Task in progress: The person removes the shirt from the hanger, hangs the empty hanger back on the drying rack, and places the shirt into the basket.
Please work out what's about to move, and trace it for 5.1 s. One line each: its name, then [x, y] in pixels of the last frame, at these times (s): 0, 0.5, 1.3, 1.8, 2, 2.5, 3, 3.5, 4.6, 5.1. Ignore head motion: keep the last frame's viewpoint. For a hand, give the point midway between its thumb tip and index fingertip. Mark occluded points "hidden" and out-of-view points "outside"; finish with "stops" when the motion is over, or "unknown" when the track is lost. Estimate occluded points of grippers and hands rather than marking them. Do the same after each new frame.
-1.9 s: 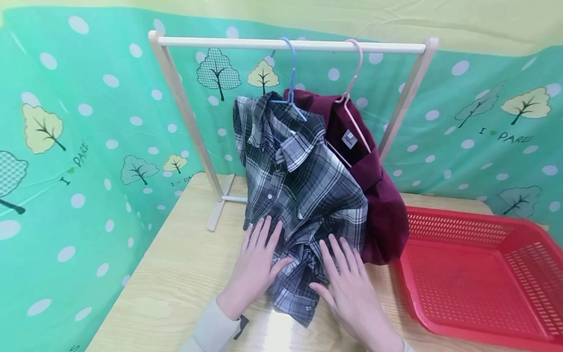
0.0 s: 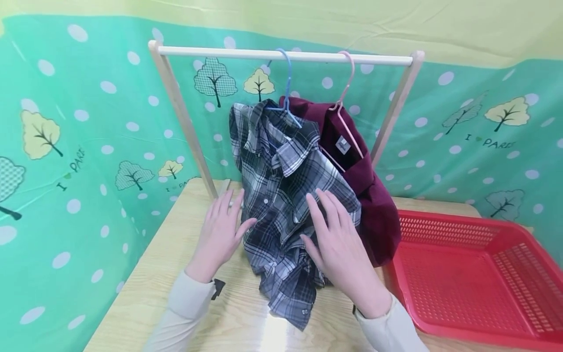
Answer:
left hand: [244, 206] [235, 195] [219, 183] [206, 174] [203, 172] [194, 161] [192, 151] stops
right hand: [303, 218] [306, 201] [321, 177] [326, 174] [327, 174] [327, 175] [323, 174] [319, 171] [319, 165] [323, 161]

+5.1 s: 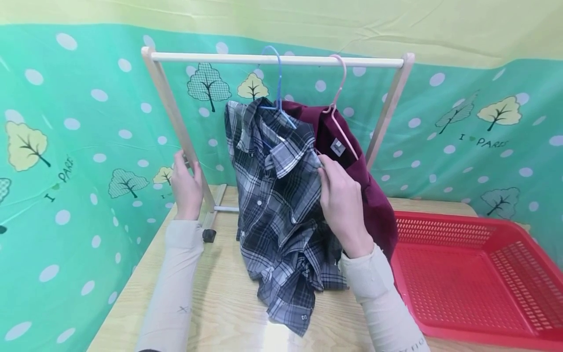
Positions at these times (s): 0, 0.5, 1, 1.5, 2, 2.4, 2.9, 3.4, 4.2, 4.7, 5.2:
gray plaid shirt: [281, 208] [284, 204] [288, 204] [288, 208] [286, 215] [286, 220] [285, 226] [285, 229] [283, 233] [284, 236] [285, 238]
blue wire hanger: [280, 125] [285, 120] [289, 120] [288, 129] [286, 141] [283, 154] [279, 167] [279, 175] [279, 186] [276, 191] [276, 195]
left hand: [186, 155] [186, 155] [186, 154] [186, 154] [186, 154] [186, 154] [186, 155] [185, 157] [193, 166] [218, 187] [218, 192]
right hand: [316, 162] [324, 161] [330, 167] [332, 175] [332, 184] [332, 192] [329, 203] [329, 207] [330, 212] [329, 218] [330, 219]

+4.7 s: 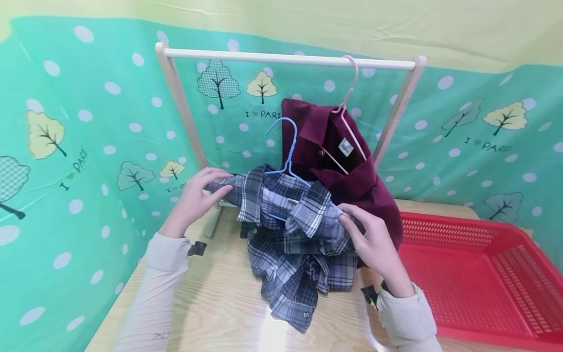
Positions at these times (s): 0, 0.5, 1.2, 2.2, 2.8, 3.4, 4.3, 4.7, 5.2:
blue wire hanger: [283, 189] [283, 192] [283, 194] [277, 195] [276, 193] [271, 192] stops
left hand: [226, 183] [227, 188] [241, 184] [262, 181] [257, 179] [252, 176] [252, 178] [256, 180] [255, 181]
right hand: [336, 216] [336, 217] [334, 218] [326, 223] [327, 233] [339, 229] [341, 214] [315, 196] [309, 213]

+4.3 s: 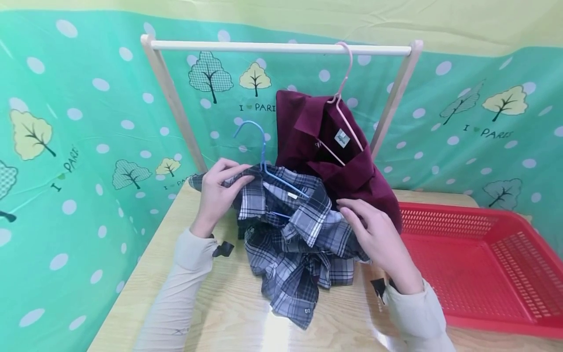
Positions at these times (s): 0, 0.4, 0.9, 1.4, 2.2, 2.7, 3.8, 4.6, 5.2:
blue wire hanger: [265, 188] [268, 190] [267, 191] [265, 191] [266, 190] [264, 190] [267, 188] [254, 186] [250, 188]
left hand: [247, 173] [250, 175] [250, 177] [247, 175] [247, 175] [245, 175] [247, 173] [234, 170] [232, 173]
right hand: [337, 208] [310, 190] [305, 208] [314, 212] [321, 214] [334, 217] [340, 212] [345, 216] [345, 218]

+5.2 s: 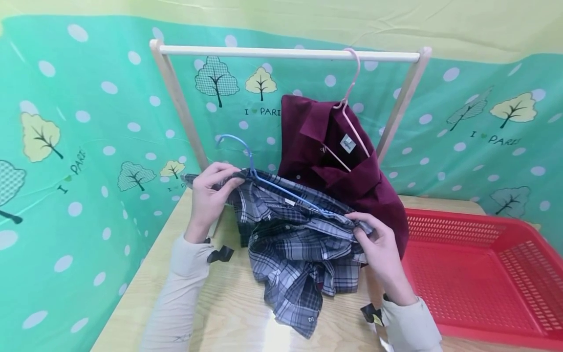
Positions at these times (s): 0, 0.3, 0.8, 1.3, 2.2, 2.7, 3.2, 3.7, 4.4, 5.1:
blue wire hanger: [255, 192] [253, 192] [250, 190] [251, 191] [252, 193] [250, 191] [247, 191] [245, 187] [243, 187] [251, 197]
right hand: [350, 223] [347, 225] [344, 225] [344, 228] [343, 224] [344, 229] [347, 232] [344, 233] [344, 229] [331, 222]

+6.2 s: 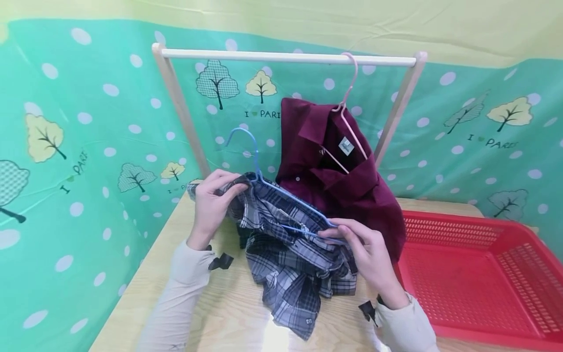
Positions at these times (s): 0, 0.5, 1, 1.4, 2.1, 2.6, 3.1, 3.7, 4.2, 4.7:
blue wire hanger: [259, 198] [265, 199] [275, 197] [281, 199] [300, 201] [318, 198] stops
left hand: [239, 182] [234, 183] [228, 184] [223, 187] [213, 185] [213, 186] [221, 194] [224, 201] [208, 177] [178, 148]
right hand: [332, 228] [340, 226] [354, 226] [362, 227] [380, 228] [397, 228] [398, 228] [400, 227] [398, 228] [394, 228]

